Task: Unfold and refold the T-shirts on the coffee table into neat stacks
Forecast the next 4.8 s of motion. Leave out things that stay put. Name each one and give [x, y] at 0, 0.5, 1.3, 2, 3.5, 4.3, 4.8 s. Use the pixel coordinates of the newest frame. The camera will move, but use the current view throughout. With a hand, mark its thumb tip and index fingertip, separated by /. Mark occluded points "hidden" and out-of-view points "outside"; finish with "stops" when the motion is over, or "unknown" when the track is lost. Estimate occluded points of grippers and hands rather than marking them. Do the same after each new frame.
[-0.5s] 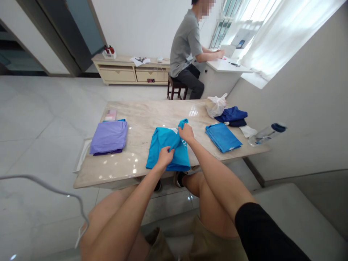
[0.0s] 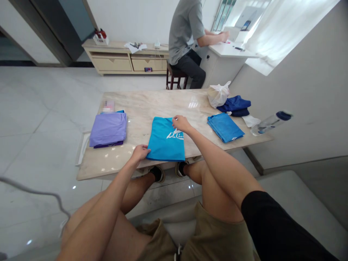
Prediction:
turquoise T-shirt with white print: [167, 139] [167, 141] [172, 145] [179, 117] [216, 138] [254, 121] [230, 126]
left hand: [152, 151]/[151, 149] [153, 153]/[152, 151] [167, 142]/[160, 144] [163, 117]/[158, 118] [172, 136]/[169, 135] [171, 144]/[165, 144] [180, 140]/[172, 140]

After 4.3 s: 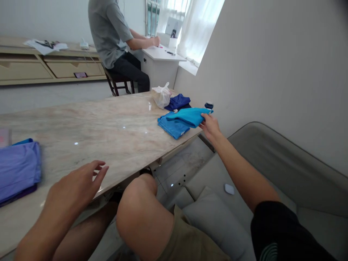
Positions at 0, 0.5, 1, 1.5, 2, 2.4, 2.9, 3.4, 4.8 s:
turquoise T-shirt with white print: [190, 117] [178, 124] stops
lavender T-shirt with colorful print: [18, 169] [18, 169] [18, 169] [18, 169] [18, 169] [18, 169] [18, 169] [18, 169] outside
left hand: [106, 167]/[103, 169] [117, 158]/[111, 161] [85, 245]/[96, 219] [74, 253]/[88, 225] outside/[70, 239] outside/[72, 239] [93, 237]/[103, 217] [88, 249]/[96, 222] [37, 172]/[4, 174]

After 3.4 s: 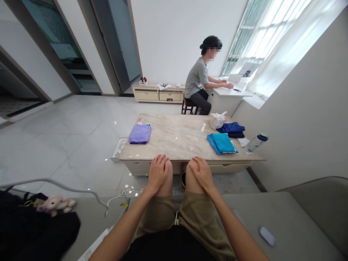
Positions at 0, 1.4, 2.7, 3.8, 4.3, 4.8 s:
lavender T-shirt with colorful print: [140, 133] [139, 133] [191, 124] [185, 136] [181, 126] [180, 129]
left hand: [166, 163]/[169, 159] [149, 137]/[142, 133] [183, 116]/[185, 120] [185, 123]/[185, 128] [151, 113]/[154, 115] [155, 113]/[156, 114]
right hand: [191, 165]/[192, 159] [181, 138]/[182, 139] [194, 121]/[192, 120] [188, 124]/[188, 130] [207, 118]/[207, 120] [205, 119]/[205, 121]

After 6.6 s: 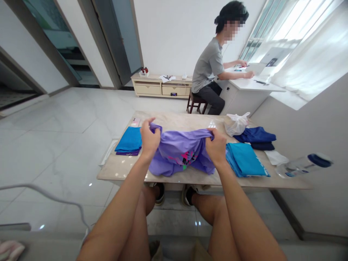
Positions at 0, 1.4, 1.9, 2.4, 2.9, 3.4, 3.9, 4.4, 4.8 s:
lavender T-shirt with colorful print: [182, 151] [189, 156] [187, 152] [189, 157] [183, 147] outside [189, 248] outside outside
right hand: [207, 135]/[203, 131] [203, 137]/[204, 131] [201, 144]/[200, 146] [216, 144]/[210, 138] [291, 118]/[276, 122] outside outside outside outside/[199, 258]

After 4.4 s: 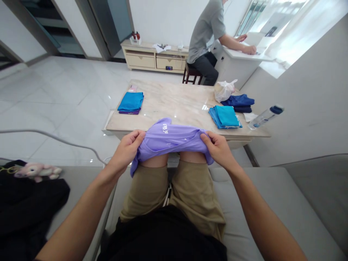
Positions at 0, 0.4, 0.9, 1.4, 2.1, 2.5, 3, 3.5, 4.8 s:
lavender T-shirt with colorful print: [171, 141] [156, 132] [174, 129] [175, 105] [176, 109] [173, 115] [174, 108] [176, 121] [174, 120]
left hand: [148, 131]/[145, 140] [139, 110]/[138, 121] [153, 127]/[142, 118] [110, 84]/[113, 85] [99, 86]/[107, 94] [112, 99]/[115, 106] [90, 76]/[95, 89] [116, 108]/[118, 115] [162, 96]/[158, 92]
right hand: [200, 134]/[203, 144] [181, 138]/[181, 137] [218, 112]/[215, 118] [232, 88]/[226, 90] [247, 97]/[240, 96] [229, 103]/[225, 105] [247, 89]/[241, 94] [240, 111]/[235, 118] [184, 98]/[188, 96]

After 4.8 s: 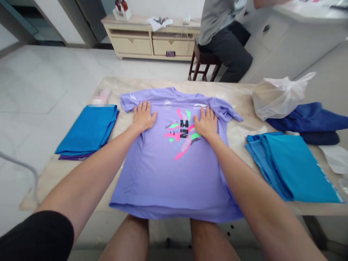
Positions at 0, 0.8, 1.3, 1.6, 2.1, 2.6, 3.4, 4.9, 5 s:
lavender T-shirt with colorful print: [177, 149] [179, 133] stops
left hand: [155, 110]/[148, 101] outside unknown
right hand: [195, 114]/[203, 107] outside unknown

